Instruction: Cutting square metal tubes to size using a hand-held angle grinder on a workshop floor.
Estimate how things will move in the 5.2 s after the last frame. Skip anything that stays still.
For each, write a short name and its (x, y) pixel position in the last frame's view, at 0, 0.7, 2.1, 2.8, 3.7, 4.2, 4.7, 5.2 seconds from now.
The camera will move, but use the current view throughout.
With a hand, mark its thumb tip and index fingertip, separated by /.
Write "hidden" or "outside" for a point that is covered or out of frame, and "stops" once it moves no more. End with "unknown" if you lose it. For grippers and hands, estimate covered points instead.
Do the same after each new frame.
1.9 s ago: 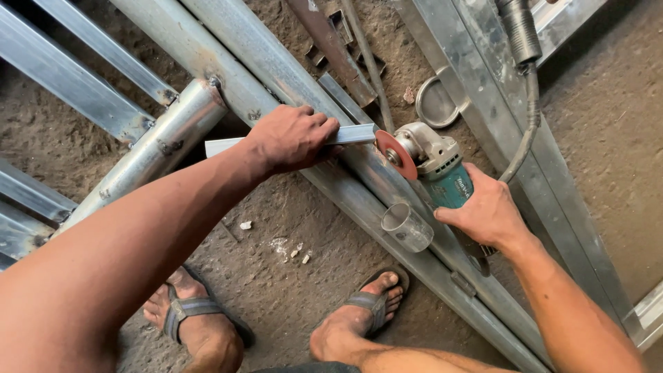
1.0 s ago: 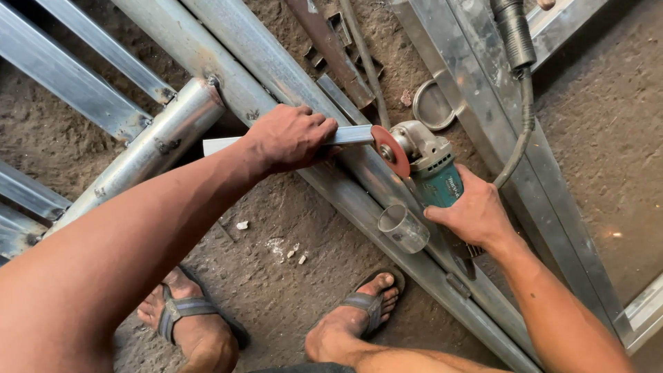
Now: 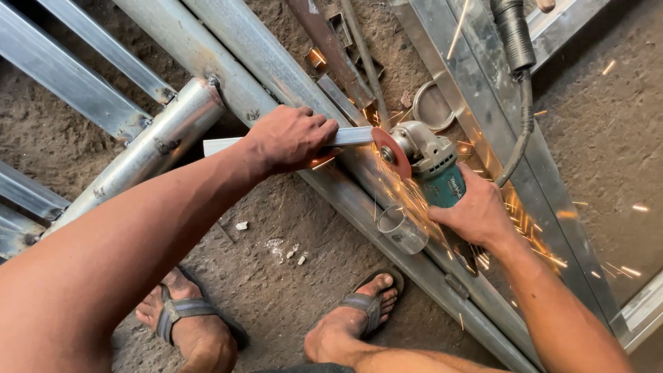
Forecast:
short square metal tube: (288, 142) (290, 141) (284, 167) (206, 106) (270, 112) (258, 111) (267, 116) (254, 118)
teal angle grinder with red disc: (437, 180) (434, 182) (464, 215) (424, 176) (509, 160) (441, 154) (442, 160) (441, 160)
left hand: (332, 148)/(321, 131) (337, 148)/(321, 129) (259, 130)/(297, 134) (160, 103)/(204, 129) (304, 116)/(302, 104) (286, 113)/(286, 95) (293, 116)/(292, 95) (289, 115)/(283, 108)
right hand: (418, 211)/(442, 179) (424, 211)/(438, 184) (450, 236)/(446, 235) (403, 201)/(406, 192) (491, 199)/(531, 139) (438, 195)/(449, 158) (437, 201)/(450, 163) (424, 201)/(448, 155)

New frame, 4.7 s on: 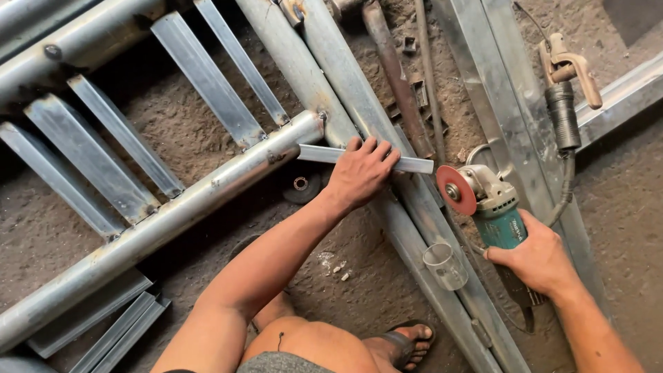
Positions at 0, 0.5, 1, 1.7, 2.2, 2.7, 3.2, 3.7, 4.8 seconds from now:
short square metal tube: (366, 160) (359, 160) (356, 161) (356, 163) (356, 162) (355, 165) (353, 168) (352, 165) (350, 171)
left hand: (387, 164)/(391, 149) (388, 164)/(384, 158) (387, 161)/(383, 156) (387, 162)/(381, 158) (388, 160)/(381, 159) (388, 165)/(382, 162) (384, 166)/(380, 165) (385, 164)/(380, 158) (383, 169)/(377, 164)
right hand: (492, 256)/(504, 226) (482, 253)/(503, 220) (479, 249)/(500, 212) (479, 250)/(497, 214) (481, 251)/(498, 214) (481, 253)/(499, 217) (476, 253)/(496, 220) (480, 254)/(498, 219) (476, 256)/(495, 225)

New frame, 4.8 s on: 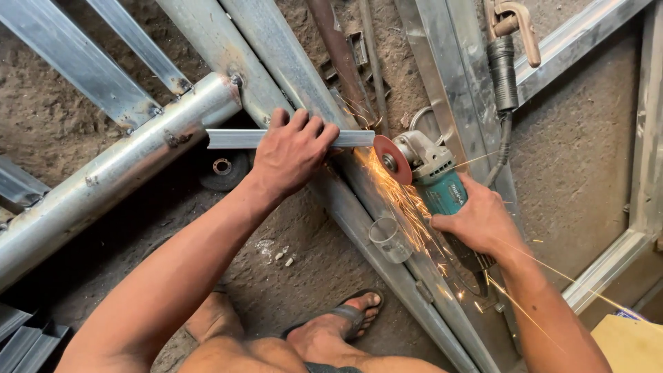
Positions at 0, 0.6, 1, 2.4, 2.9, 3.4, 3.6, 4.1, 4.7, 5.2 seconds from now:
short square metal tube: (291, 139) (292, 141) (292, 143) (303, 164) (299, 165) (301, 167) (302, 168) (304, 174) (306, 178) (306, 182)
teal angle grinder with red disc: (440, 189) (439, 185) (439, 182) (443, 173) (444, 173) (446, 168) (446, 168) (444, 168) (439, 166) (433, 162)
left hand: (329, 135)/(323, 130) (330, 140)/(324, 133) (329, 142)/(325, 134) (334, 146)/(329, 136) (327, 150)/(327, 136) (328, 154)/(329, 139) (330, 157)/(330, 144) (328, 164)/(332, 145) stops
right hand: (425, 223)/(443, 189) (424, 222)/(444, 196) (424, 220)/(441, 195) (429, 208)/(447, 168) (428, 209)/(449, 164) (430, 208)/(453, 165) (427, 209)/(448, 172) (424, 205)/(445, 172) (422, 204)/(441, 178) (414, 199)/(435, 182)

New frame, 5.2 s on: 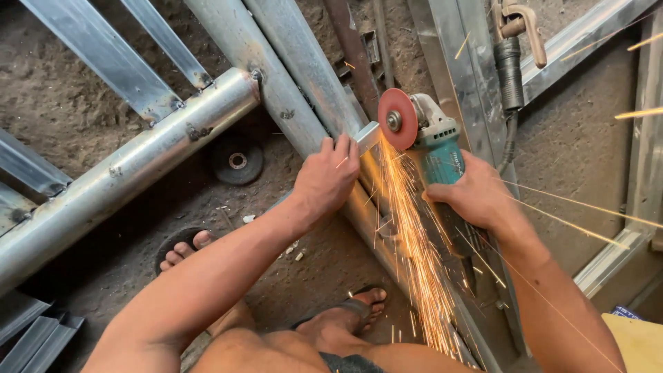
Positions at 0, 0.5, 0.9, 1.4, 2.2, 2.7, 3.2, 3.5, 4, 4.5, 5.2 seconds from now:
short square metal tube: (317, 179) (318, 174) (320, 168) (322, 168) (324, 169) (326, 167) (312, 151) (308, 131) (306, 131) (306, 134) (306, 137)
teal angle grinder with red disc: (442, 160) (448, 166) (444, 167) (444, 166) (446, 163) (445, 154) (465, 171) (457, 178) (446, 184) (443, 184) (440, 186)
left hand: (342, 164)/(344, 145) (344, 160)/(344, 144) (359, 155)/(341, 139) (361, 149)/(343, 135) (352, 145)/(344, 141) (356, 146)/(345, 141) (353, 141)/(356, 120) (347, 132)/(358, 122) (347, 134)/(357, 121) (346, 132)/(357, 121) (340, 137)/(356, 125)
right hand: (424, 195)/(444, 180) (432, 196)/(453, 172) (430, 198)/(449, 173) (429, 195)/(447, 174) (433, 196)/(451, 179) (431, 186)/(449, 170) (445, 195)/(470, 173) (441, 206)/(462, 176) (427, 215)/(449, 180) (432, 215)/(445, 184) (421, 213)/(441, 192)

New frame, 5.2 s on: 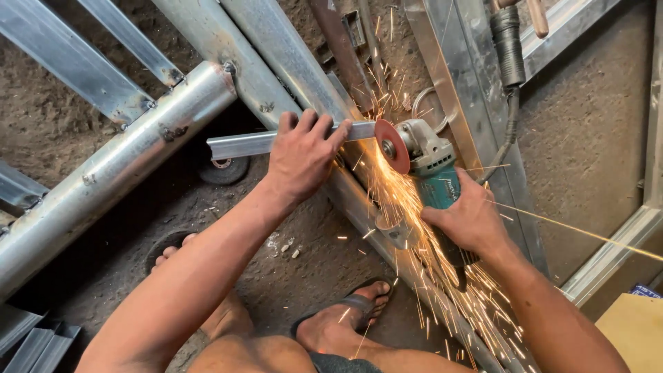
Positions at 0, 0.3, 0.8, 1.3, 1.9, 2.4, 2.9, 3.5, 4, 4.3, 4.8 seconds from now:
short square metal tube: (292, 139) (295, 143) (312, 166) (315, 174) stops
teal angle grinder with red disc: (436, 182) (439, 183) (445, 174) (441, 167) (440, 166) (440, 164) (437, 163) (437, 167) (438, 165) (438, 164) (434, 159)
left hand: (328, 136)/(344, 123) (335, 145)/(348, 122) (343, 153)/(333, 134) (341, 150)/(334, 137) (339, 147)/(332, 132) (341, 154)/(334, 134) stops
right hand: (416, 211)/(438, 188) (424, 215)/(444, 186) (428, 203)/(446, 172) (424, 197)/(444, 167) (426, 198)/(445, 169) (424, 196)/(446, 171) (426, 197)/(441, 169) (425, 197)/(444, 166) (422, 200)/(443, 172) (421, 200)/(444, 172) (420, 192)/(442, 167)

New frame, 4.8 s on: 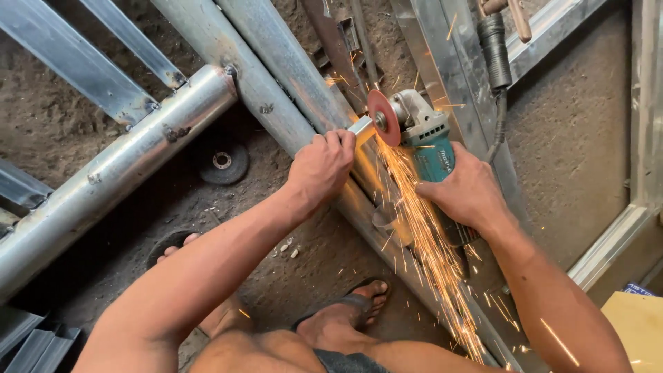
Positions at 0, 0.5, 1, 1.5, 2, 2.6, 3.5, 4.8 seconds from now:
short square metal tube: (315, 173) (299, 148) (303, 148) (300, 148) (300, 149) (300, 150) (294, 137) (293, 137)
teal angle grinder with red disc: (431, 155) (453, 168) (446, 180) (443, 177) (442, 176) (438, 177) (441, 193) (436, 192)
left hand: (337, 152)/(333, 134) (336, 142)/(337, 122) (335, 136)/(340, 123) (335, 142)/(340, 124) (335, 143)/(338, 127) (337, 142)/(338, 126) (341, 150)/(336, 133) (340, 150)/(332, 136)
right hand: (418, 188)/(439, 164) (436, 192)/(459, 174) (428, 201)/(449, 171) (423, 202)/(448, 167) (420, 204)/(445, 172) (425, 203)/(443, 169) (425, 219)/(443, 195) (418, 215)/(438, 192)

